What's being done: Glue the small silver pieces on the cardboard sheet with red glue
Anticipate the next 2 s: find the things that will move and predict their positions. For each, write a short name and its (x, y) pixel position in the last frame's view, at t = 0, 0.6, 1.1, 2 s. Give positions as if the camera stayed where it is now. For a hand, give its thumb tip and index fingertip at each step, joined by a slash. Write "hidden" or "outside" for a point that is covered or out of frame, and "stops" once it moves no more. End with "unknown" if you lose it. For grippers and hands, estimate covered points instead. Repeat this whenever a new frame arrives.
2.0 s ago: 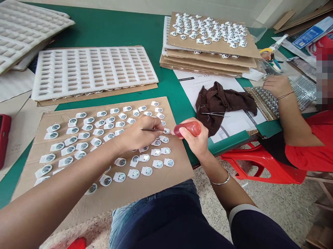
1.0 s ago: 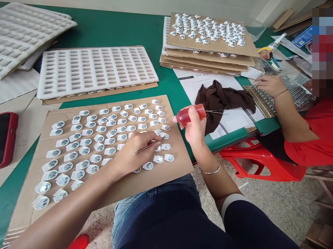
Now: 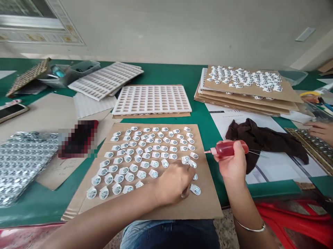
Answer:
red glue bottle: (230, 149) (240, 140) (239, 138) (234, 143)
metal tweezers: (187, 181) (186, 176) (191, 172) (183, 184)
left hand: (186, 182)/(188, 182) (190, 175)/(195, 176) (191, 175)/(200, 169) (185, 182)/(193, 179)
right hand: (238, 142)/(225, 143) (251, 131)/(237, 137) (251, 129)/(237, 136) (242, 135)/(231, 141)

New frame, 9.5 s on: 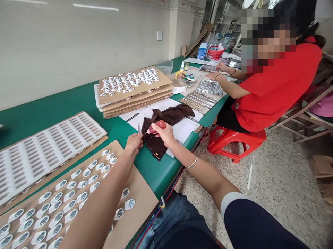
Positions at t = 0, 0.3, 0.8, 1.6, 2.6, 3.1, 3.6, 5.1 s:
red glue bottle: (158, 127) (157, 127) (158, 129) (165, 126) (137, 138) (130, 141) (125, 150) (113, 171)
metal tweezers: (138, 132) (139, 131) (142, 132) (142, 134) (46, 211) (67, 224) (94, 218) (123, 224)
right hand: (152, 124)/(154, 127) (151, 126)/(154, 127) (153, 126)/(155, 128) (163, 120)/(163, 124) (135, 132)/(132, 136) (128, 135)/(127, 141) (118, 144)/(122, 151) (99, 180)/(113, 174)

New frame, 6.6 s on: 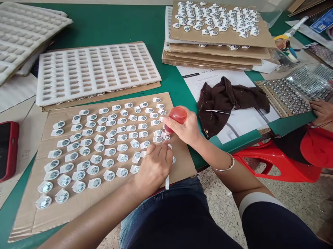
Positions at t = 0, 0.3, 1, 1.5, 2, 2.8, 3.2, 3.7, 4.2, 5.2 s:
red glue bottle: (176, 118) (176, 118) (178, 116) (179, 118) (177, 122) (195, 140) (193, 139) stops
metal tweezers: (168, 168) (168, 169) (167, 168) (163, 167) (159, 155) (151, 138) stops
left hand: (169, 153)/(169, 151) (168, 154)/(169, 151) (168, 154)/(170, 152) (163, 153)/(168, 155) (165, 148)/(167, 152) (161, 140)/(163, 143) stops
right hand: (162, 120)/(171, 120) (162, 120)/(171, 121) (165, 117)/(174, 118) (164, 120)/(174, 119) (163, 127)/(174, 124) (189, 136)/(193, 133) (184, 137)/(189, 134) (183, 136)/(188, 135) stops

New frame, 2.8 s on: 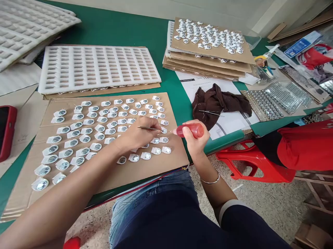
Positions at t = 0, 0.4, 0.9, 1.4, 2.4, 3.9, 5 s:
right hand: (184, 128)/(187, 126) (179, 128)/(184, 126) (178, 127)/(183, 126) (178, 128)/(183, 126) (177, 129)/(181, 127) (177, 127)/(181, 125) (173, 129)/(177, 128)

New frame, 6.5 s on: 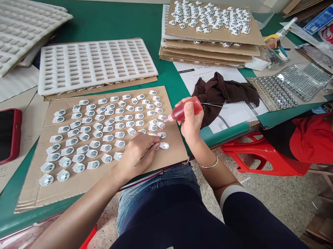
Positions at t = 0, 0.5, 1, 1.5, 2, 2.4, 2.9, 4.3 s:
red glue bottle: (186, 109) (177, 112) (169, 118) (169, 119) (169, 118) (170, 117) (172, 116) (189, 129)
metal tweezers: (146, 154) (160, 165) (165, 165) (164, 165) (165, 165) (165, 164) (163, 164) (145, 137)
left hand: (158, 144)/(162, 142) (161, 149)/(163, 152) (164, 149)/(164, 149) (164, 150)/(165, 149) (165, 150)/(164, 149) (164, 149)/(165, 148) (164, 149)/(164, 150) (159, 139)/(159, 139)
right hand: (188, 103)/(182, 103) (170, 108)/(171, 111) (156, 119)/(165, 120) (156, 120)/(163, 120) (156, 119)/(164, 120) (157, 118)/(164, 119) (159, 117)/(167, 117) (180, 128)/(186, 123)

